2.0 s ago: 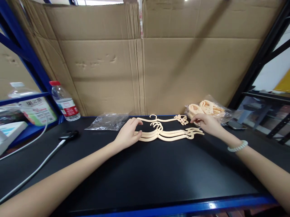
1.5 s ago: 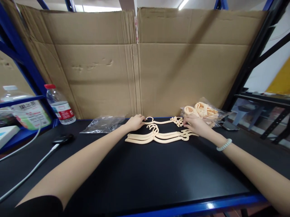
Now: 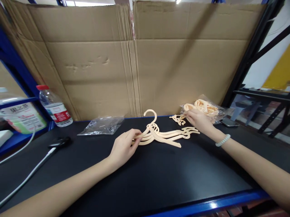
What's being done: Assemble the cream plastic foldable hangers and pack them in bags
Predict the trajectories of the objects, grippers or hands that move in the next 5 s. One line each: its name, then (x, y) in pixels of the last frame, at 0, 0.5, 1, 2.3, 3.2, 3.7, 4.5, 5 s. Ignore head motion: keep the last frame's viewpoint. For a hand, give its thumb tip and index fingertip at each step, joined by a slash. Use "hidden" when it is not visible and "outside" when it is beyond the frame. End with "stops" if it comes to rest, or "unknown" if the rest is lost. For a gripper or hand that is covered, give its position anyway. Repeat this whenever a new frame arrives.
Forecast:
cream hanger end piece: (185, 116) (185, 121) (180, 116) (185, 121) (181, 123) (180, 125) (184, 123) (187, 126)
right hand: (186, 116)/(183, 117) (192, 110)/(192, 115) (182, 123)/(183, 113) (177, 131)/(178, 128) (177, 132)/(180, 134) (175, 133)/(180, 135) (175, 130)/(180, 131) (189, 124)/(186, 120)

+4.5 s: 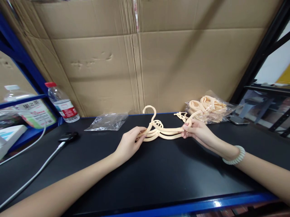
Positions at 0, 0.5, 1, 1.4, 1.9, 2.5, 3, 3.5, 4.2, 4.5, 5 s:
cream plastic foldable hanger: (152, 124) (151, 124) (160, 128) (159, 127) (160, 126) (161, 122) stops
cream plastic foldable hanger: (159, 136) (159, 136) (159, 136) (159, 136) (159, 136) (161, 130) stops
cream plastic foldable hanger: (158, 133) (158, 133) (158, 133) (160, 133) (159, 133) (161, 127) stops
cream hanger end piece: (190, 119) (193, 123) (193, 127) (192, 126) hidden hidden hidden hidden hidden hidden hidden
left hand: (145, 135)/(147, 132) (142, 134)/(144, 134) (146, 142)/(147, 144) (147, 141)/(149, 142) (148, 142)/(151, 138) (158, 144)/(152, 129) (154, 141)/(152, 126) (154, 143)/(160, 134) (157, 148)/(160, 148) (155, 147)/(160, 146) (159, 161)/(163, 161)
right hand: (181, 126)/(185, 127) (195, 121)/(192, 117) (195, 133)/(196, 134) (196, 131)/(195, 133) (188, 126)/(185, 124) (174, 139)/(172, 124) (174, 137)/(172, 122) (176, 132)/(171, 124) (187, 118)/(183, 117) (186, 111)/(183, 112) (171, 116)/(170, 112)

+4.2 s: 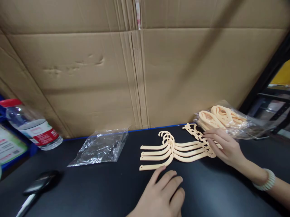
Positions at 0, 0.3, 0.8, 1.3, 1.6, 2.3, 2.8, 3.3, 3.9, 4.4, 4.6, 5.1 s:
cream plastic foldable hanger: (173, 156) (173, 156) (173, 156) (173, 156) (173, 156) (176, 155) (190, 151) (196, 157) (198, 157) (199, 164) (196, 166) (187, 148)
cream hanger end piece: (196, 133) (200, 132) (197, 140) (193, 155) (160, 203) (138, 169) (130, 165) (136, 164) (139, 166) (138, 172) (136, 172) (133, 173)
left hand: (179, 196)/(183, 195) (180, 200)/(186, 198) outside outside/(195, 210) (186, 216)/(179, 203) (157, 176)/(153, 180) (149, 169)/(146, 171) (153, 177)/(147, 178) (153, 183)/(148, 181) (157, 193)/(145, 188) (155, 197)/(144, 187) (158, 187)/(154, 187)
right hand: (209, 141)/(203, 139) (203, 128)/(198, 129) (181, 131)/(179, 126) (201, 150)/(197, 146) (192, 216)/(191, 214) (189, 163)/(190, 164) (196, 159)/(194, 159) (201, 162)/(197, 161) (204, 164)/(199, 162) (205, 168)/(201, 170) (205, 171)/(201, 170) (198, 160)/(192, 152)

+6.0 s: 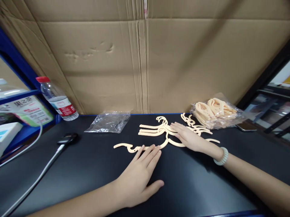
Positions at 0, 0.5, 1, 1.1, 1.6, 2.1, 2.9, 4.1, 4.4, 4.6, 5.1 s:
cream plastic foldable hanger: (165, 130) (161, 126) stops
cream plastic foldable hanger: (165, 128) (161, 123) stops
cream hanger end piece: hidden hidden hidden (189, 118) (189, 118) (189, 118) (192, 117) (159, 132) (149, 147) (147, 144) (144, 139)
left hand: (161, 183)/(165, 153) (159, 179)/(164, 151) (159, 178)/(166, 154) (159, 177)/(167, 158) (159, 177)/(170, 161) (159, 177)/(169, 162) (157, 176)/(167, 161) (162, 163)/(164, 148) (158, 151)/(157, 152) (156, 148)/(152, 153) (154, 147)/(151, 151)
right hand: (176, 134)/(169, 127) (173, 126)/(167, 122) (191, 126)/(187, 126) (199, 120)/(193, 118) (206, 121)/(202, 122) (210, 117)/(206, 116) (201, 119)/(191, 116) (177, 132)/(175, 130) (166, 155)/(162, 154) (175, 135)/(170, 134) (179, 129)/(179, 131)

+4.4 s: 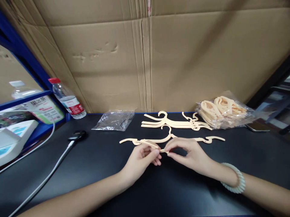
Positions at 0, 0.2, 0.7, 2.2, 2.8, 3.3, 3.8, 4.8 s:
cream plastic foldable hanger: (165, 124) (165, 124) (166, 122) (179, 119) (180, 122) (173, 125) (166, 118) (171, 134)
cream hanger end piece: (153, 145) (150, 142) (147, 137) (132, 124) (134, 126) (132, 130) (124, 132) (133, 140)
left hand: (162, 149)/(160, 150) (160, 146)/(156, 151) (157, 145)/(154, 149) (142, 129)/(139, 131) (143, 131)/(139, 133) (143, 136)/(135, 135) (137, 133)/(133, 133) (159, 169)/(168, 163)
right hand: (170, 153)/(165, 152) (178, 133)/(174, 133) (183, 128)/(183, 129) (193, 123)/(191, 120) (192, 124)/(190, 122) (191, 126)/(187, 125) (189, 129)/(183, 126) (189, 144)/(189, 144)

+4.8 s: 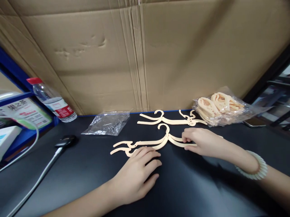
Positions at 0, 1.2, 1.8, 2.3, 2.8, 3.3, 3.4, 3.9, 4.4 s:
cream hanger end piece: (127, 144) (129, 135) stops
cream hanger end piece: (192, 114) (192, 114) (192, 114) (193, 113) (194, 113) (194, 111) (194, 111) (161, 136) (143, 144)
left hand: (156, 175)/(165, 168) (167, 197)/(179, 171) (167, 194)/(175, 169) (155, 167)/(164, 159) (156, 171)/(165, 166) (156, 171)/(166, 167) (156, 171)/(166, 167) (159, 161)/(162, 151) (150, 145)/(148, 152)
right hand: (187, 144)/(187, 145) (163, 200)/(165, 198) (162, 199)/(165, 196) (188, 120)/(182, 120) (194, 115)/(192, 118) (195, 112)/(196, 116) (195, 111)/(196, 114) (171, 141)/(175, 141) (182, 124)/(180, 123)

